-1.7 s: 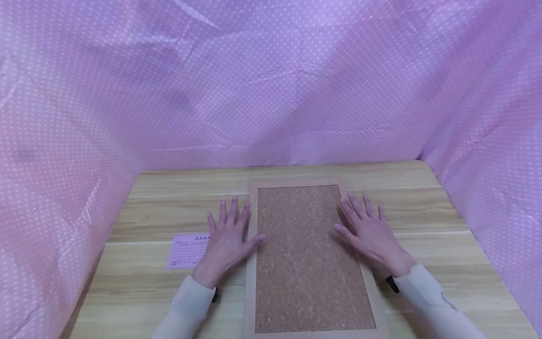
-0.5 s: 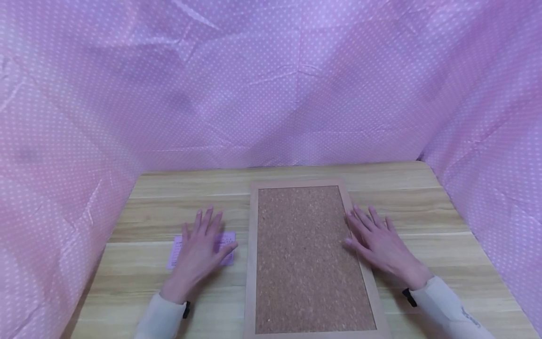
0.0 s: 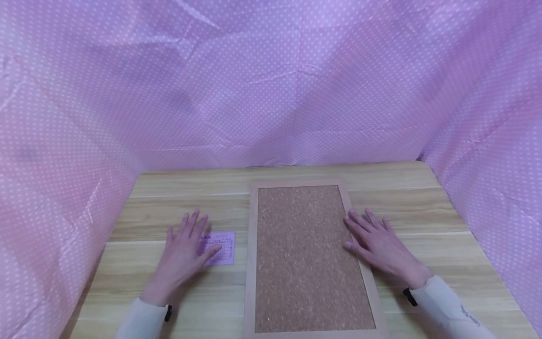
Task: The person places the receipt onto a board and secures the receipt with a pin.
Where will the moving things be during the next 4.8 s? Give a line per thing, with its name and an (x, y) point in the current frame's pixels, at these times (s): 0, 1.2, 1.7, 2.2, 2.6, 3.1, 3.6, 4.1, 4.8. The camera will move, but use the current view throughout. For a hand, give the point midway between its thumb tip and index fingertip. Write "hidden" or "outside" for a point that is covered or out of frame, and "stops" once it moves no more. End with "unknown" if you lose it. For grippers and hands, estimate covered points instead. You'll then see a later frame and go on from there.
left hand: (208, 234) (179, 238) (176, 241) (177, 246) (175, 249) (174, 245) (175, 240) (177, 235) (183, 236)

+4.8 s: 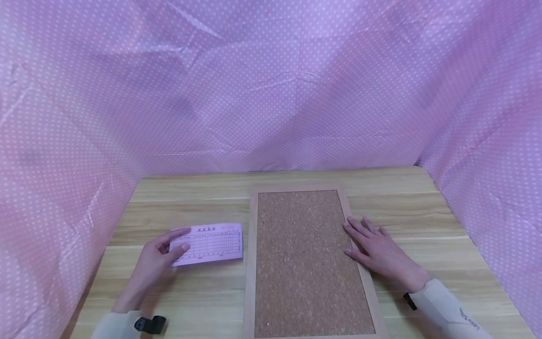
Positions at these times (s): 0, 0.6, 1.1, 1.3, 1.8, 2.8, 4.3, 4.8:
pink paper receipt: (207, 244) (212, 240) (217, 238) (221, 236) (235, 231) (260, 226) (284, 224) (287, 226)
left hand: (184, 239) (189, 235) (193, 233) (197, 232) (213, 226) (238, 221) (263, 219) (265, 220)

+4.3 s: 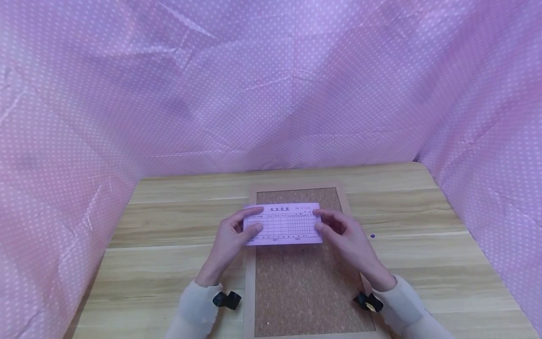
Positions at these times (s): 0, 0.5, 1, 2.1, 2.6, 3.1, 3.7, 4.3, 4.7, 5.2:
pink paper receipt: (282, 224) (286, 225) (288, 225) (293, 224) (294, 224) stops
left hand: (260, 219) (263, 220) (262, 220) (266, 221) (267, 221) (269, 221) (270, 225) stops

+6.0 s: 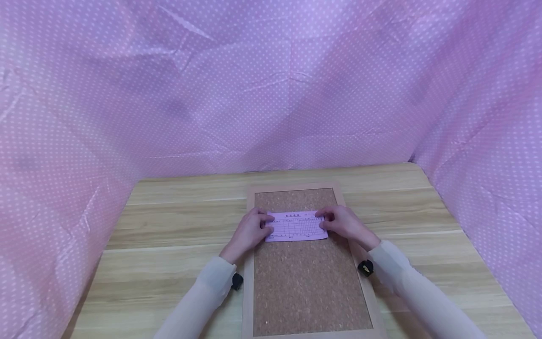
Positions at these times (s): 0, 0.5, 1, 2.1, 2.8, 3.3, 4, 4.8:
right hand: (317, 222) (317, 222) (317, 222) (320, 224) (350, 212) (367, 219) (372, 228) (369, 236)

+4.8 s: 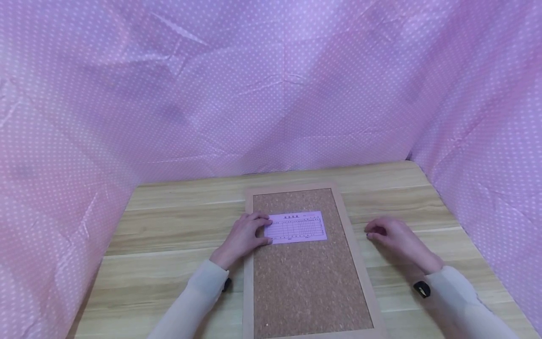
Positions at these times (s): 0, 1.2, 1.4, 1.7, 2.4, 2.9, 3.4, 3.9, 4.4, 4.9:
small blue push pin: (368, 234) (352, 224) (348, 221) (338, 217) (319, 214) (307, 214) (301, 214) (296, 215) (293, 215) (291, 216)
right hand: (368, 236) (357, 226) (350, 223) (339, 219) (320, 215) (307, 215) (300, 215) (295, 215) (292, 216) (291, 217)

